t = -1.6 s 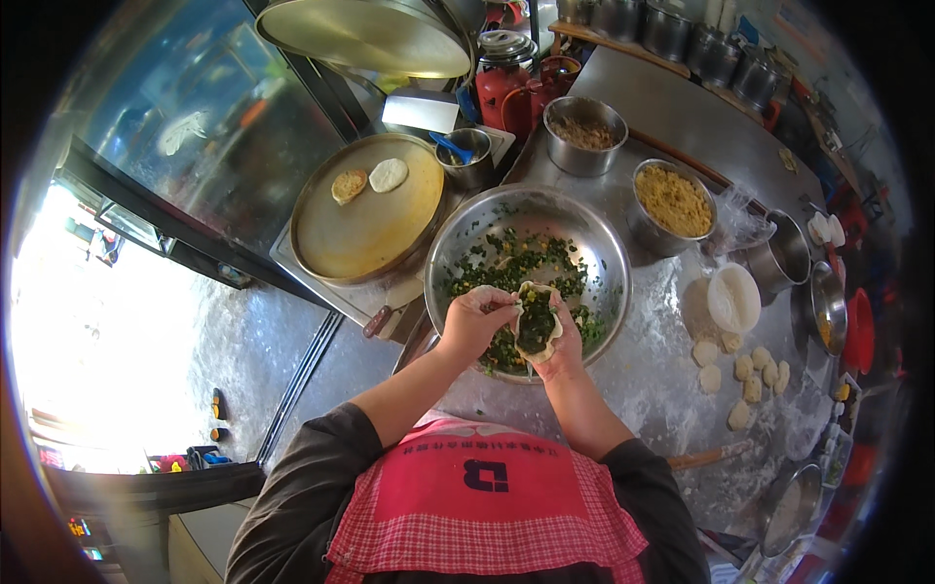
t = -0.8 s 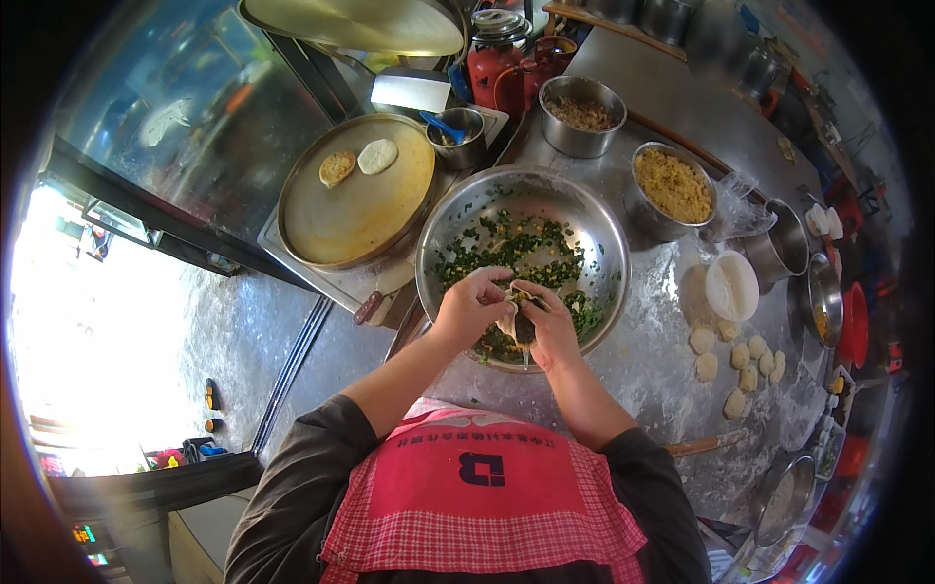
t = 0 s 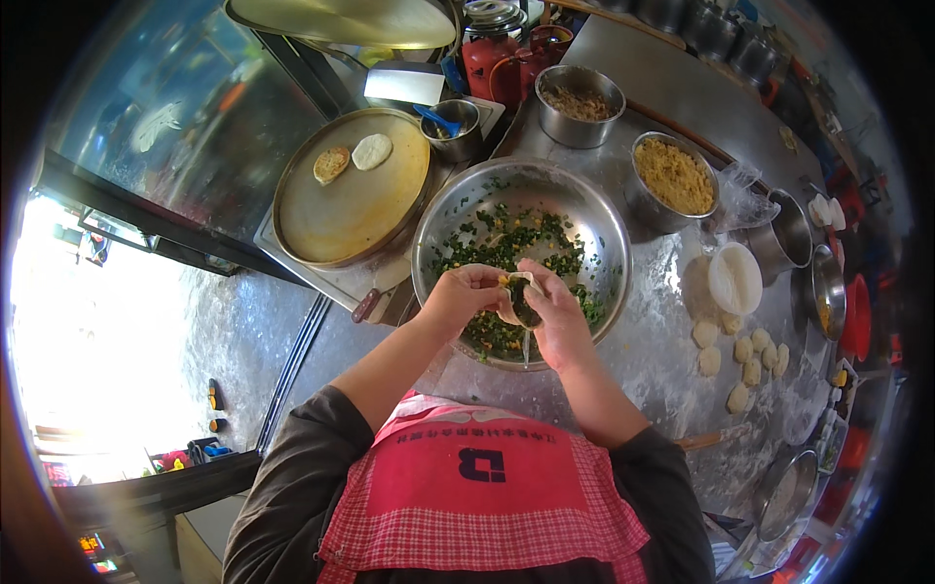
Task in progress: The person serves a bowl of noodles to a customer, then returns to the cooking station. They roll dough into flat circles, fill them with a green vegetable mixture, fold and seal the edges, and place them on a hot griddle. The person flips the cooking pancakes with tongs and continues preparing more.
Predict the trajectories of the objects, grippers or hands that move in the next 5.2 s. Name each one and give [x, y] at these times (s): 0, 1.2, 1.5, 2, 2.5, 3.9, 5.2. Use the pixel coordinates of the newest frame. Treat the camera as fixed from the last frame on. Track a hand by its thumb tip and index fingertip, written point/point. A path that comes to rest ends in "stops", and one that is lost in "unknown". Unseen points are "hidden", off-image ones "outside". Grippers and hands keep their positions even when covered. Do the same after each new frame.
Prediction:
vegetable-filled dough pancake: [522, 299] [519, 313] [527, 308] [526, 300] [528, 302] [339, 334] [291, 265]
left hand: [506, 292]/[506, 273] [514, 300]/[517, 288] [515, 298]/[512, 296] [512, 292]/[512, 285] [520, 295]/[519, 283] [328, 348]/[323, 333] [281, 275]/[281, 272]
right hand: [532, 289]/[527, 264] [528, 292]/[519, 277] [537, 288]/[526, 274] [559, 276]/[530, 270] [570, 267]/[528, 264] [347, 298]/[329, 309] [307, 238]/[292, 250]

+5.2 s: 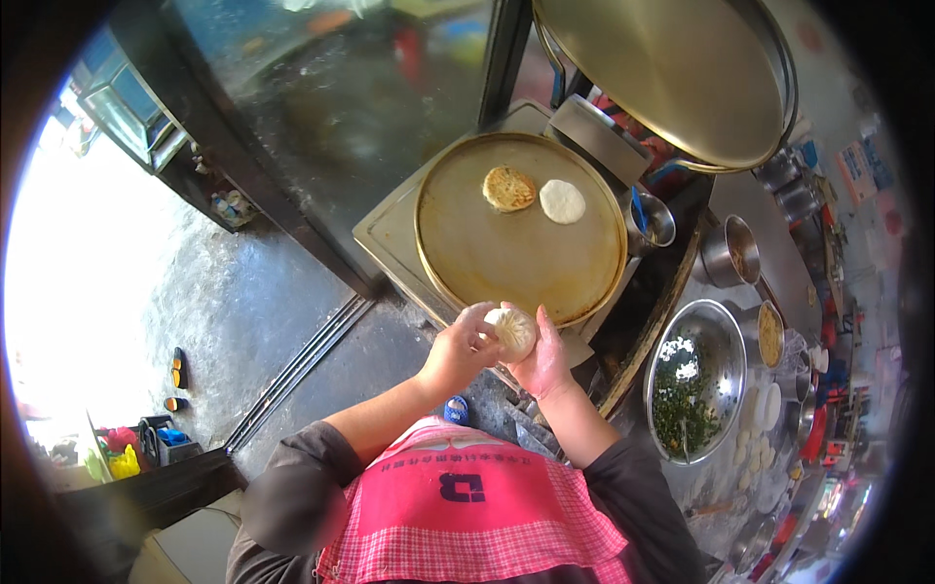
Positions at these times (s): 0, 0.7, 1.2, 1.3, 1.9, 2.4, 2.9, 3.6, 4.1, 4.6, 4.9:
vegetable-filled dough pancake: [510, 333] [503, 274] [505, 256] [507, 258] [512, 264] [516, 269] [520, 265] [518, 254] [516, 258] [519, 256] [515, 230]
left hand: [494, 343]/[492, 338] [508, 278]/[516, 269] [506, 284]/[517, 252] [509, 289]/[518, 251] unknown
right hand: [543, 307]/[502, 307] [575, 291]/[559, 283] [568, 315]/[552, 306] [569, 322]/[552, 312] [584, 348]/[565, 335] [587, 360]/[566, 349] [584, 350]/[561, 340] [510, 279]/[532, 257] [507, 303]/[525, 269] [495, 307]/[510, 274] [488, 271]/[505, 244]

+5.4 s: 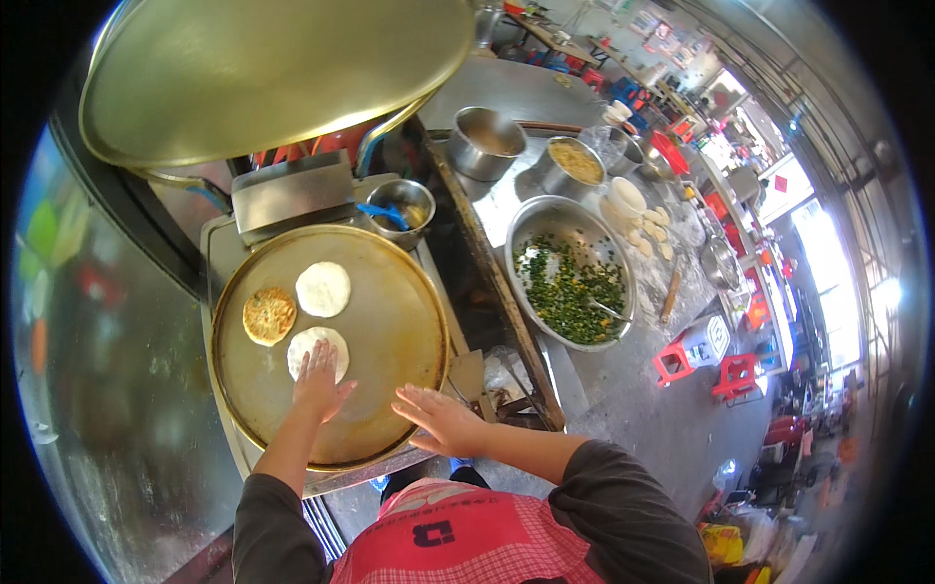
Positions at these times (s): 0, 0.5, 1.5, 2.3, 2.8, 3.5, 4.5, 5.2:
piece of white dough: hidden [698, 275] [660, 250] [676, 264] [695, 285] stops
left hand: [354, 382]/[335, 347] [480, 421]/[484, 411] [637, 258]/[623, 254] [653, 281]/[642, 258] [650, 304]/[639, 304] [651, 307]/[642, 308] [652, 317]/[643, 316] [645, 311]/[642, 316]
right hand: [413, 441]/[396, 404] [522, 477]/[512, 450] [683, 364]/[681, 352] [673, 314]/[666, 298] [675, 320]/[669, 306] [662, 307]/[657, 287] [664, 310]/[659, 288] [672, 317]/[667, 299]

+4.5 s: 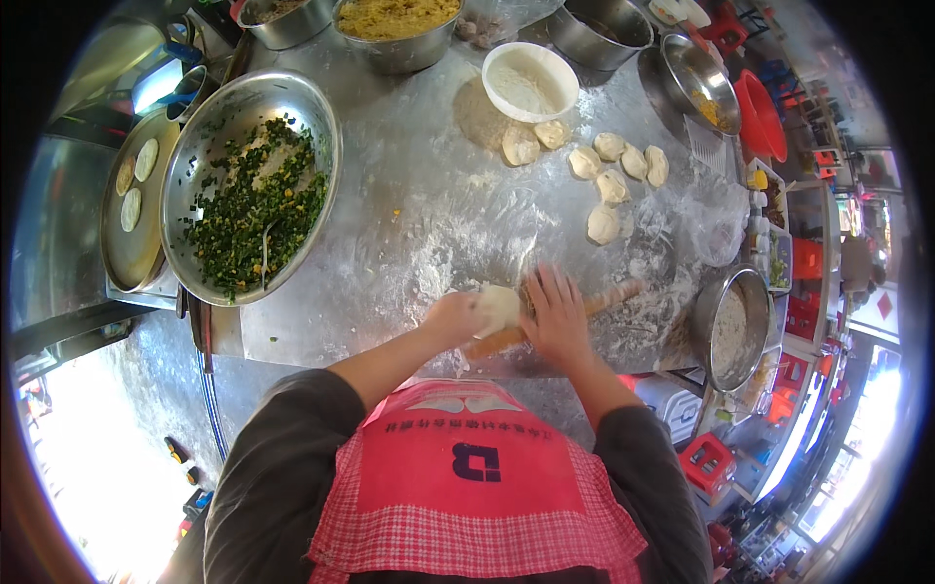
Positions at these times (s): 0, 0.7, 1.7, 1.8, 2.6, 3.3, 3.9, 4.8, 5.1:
piece of white dough: [494, 310] [470, 298] [481, 294] [474, 299] [474, 294] [515, 324] [321, 406] [105, 357] [106, 344]
wooden rolling pin: [554, 320] [557, 327] [545, 306] [548, 314] [546, 310] [555, 323] [541, 276] stops
metal spoon: [266, 251] [266, 251] [266, 251] [266, 251] [266, 251] [266, 251] [266, 251] [279, 171] [244, 184]
left hand: [488, 312]/[486, 299] [460, 293]/[467, 297] [471, 291]/[473, 281] [465, 290]/[466, 281] [466, 279]/[459, 278] [510, 285]/[506, 280] [303, 284]/[377, 270] [188, 326]/[209, 309] [187, 315]/[211, 295]
right hand: [524, 315]/[534, 273] [529, 337]/[537, 301] [515, 293]/[526, 250] [519, 309]/[529, 267] [515, 305]/[527, 260] [536, 330]/[544, 293] [470, 282]/[365, 277] [272, 171]/[277, 170] [250, 179]/[253, 182]

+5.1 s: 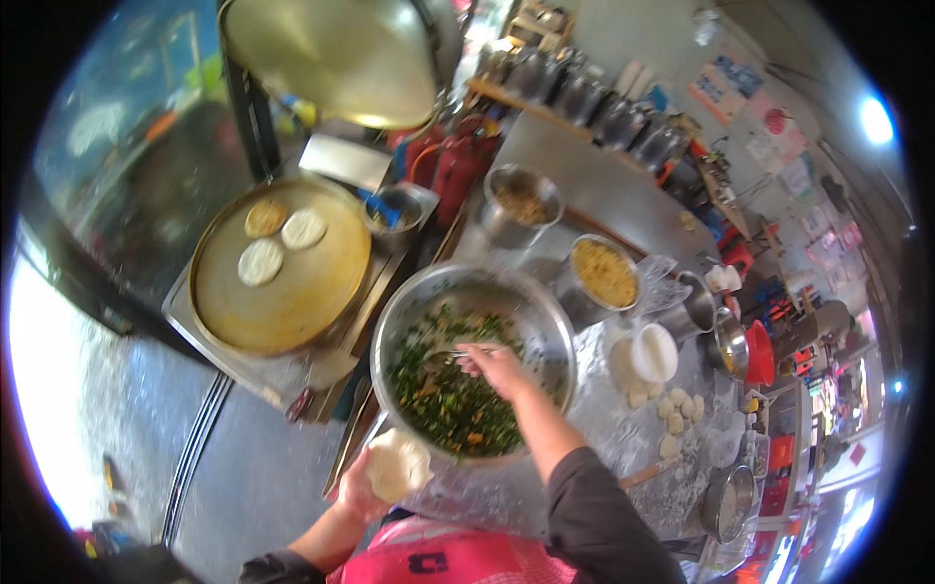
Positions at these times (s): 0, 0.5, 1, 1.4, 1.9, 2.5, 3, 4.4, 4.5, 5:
piece of white dough: [397, 464] [413, 452] [424, 434] [454, 411] [417, 434] [453, 408] [391, 420] [460, 400] [459, 400] [475, 399]
metal spoon: [456, 353] [490, 372] [492, 403] [483, 416] [480, 402] [480, 410] [463, 405] hidden hidden hidden
left hand: [365, 443]/[402, 437] [380, 433]/[413, 420] [396, 420]/[420, 409] [426, 397]/[445, 385] [387, 420]/[410, 404] [422, 395]/[446, 382] [355, 407]/[386, 391] [432, 390]/[453, 376] [434, 389]/[450, 376] [451, 379]/[465, 365]
right hand: [465, 352]/[454, 353] [484, 366]/[475, 367] [510, 382]/[493, 386] [496, 425]/[488, 405] [489, 386]/[474, 391] [496, 417]/[488, 397] [475, 389]/[459, 392] [488, 386]/[470, 374] [489, 388]/[472, 374] [500, 370]/[477, 363]

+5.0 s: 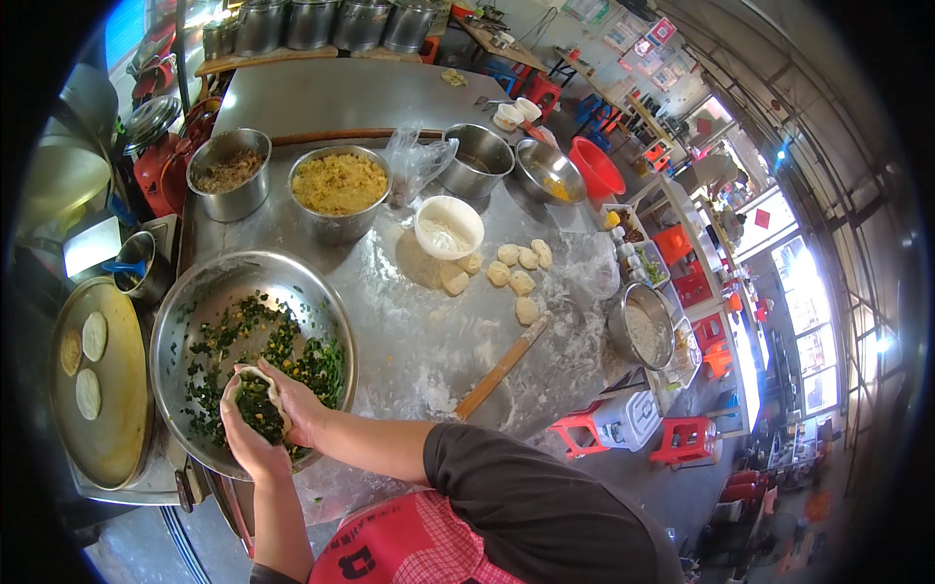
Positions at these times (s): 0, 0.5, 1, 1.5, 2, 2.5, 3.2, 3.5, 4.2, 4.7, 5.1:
piece of white dough: [259, 404] [266, 405] [274, 389] [275, 396] [285, 411] [295, 417] [287, 417] [269, 412] [266, 411] [265, 426] [266, 429]
left hand: [224, 403]/[232, 377] [237, 410]/[220, 382] [280, 430]/[271, 428] [253, 418]/[248, 417] [266, 418]/[259, 410] [276, 422]/[273, 415] [270, 420]/[264, 409] [254, 415]/[249, 409] [255, 420]/[252, 418] [255, 427]/[247, 421] [259, 437]/[255, 432]
right hand: [261, 361]/[237, 370] [279, 363]/[256, 371] [286, 348]/[262, 349] [284, 355]/[265, 360] [286, 375]/[270, 382] [287, 400]/[275, 389] [281, 399]/[268, 388] [268, 396]/[253, 380] [267, 390]/[253, 382] [263, 406]/[248, 391] [261, 410]/[251, 404]

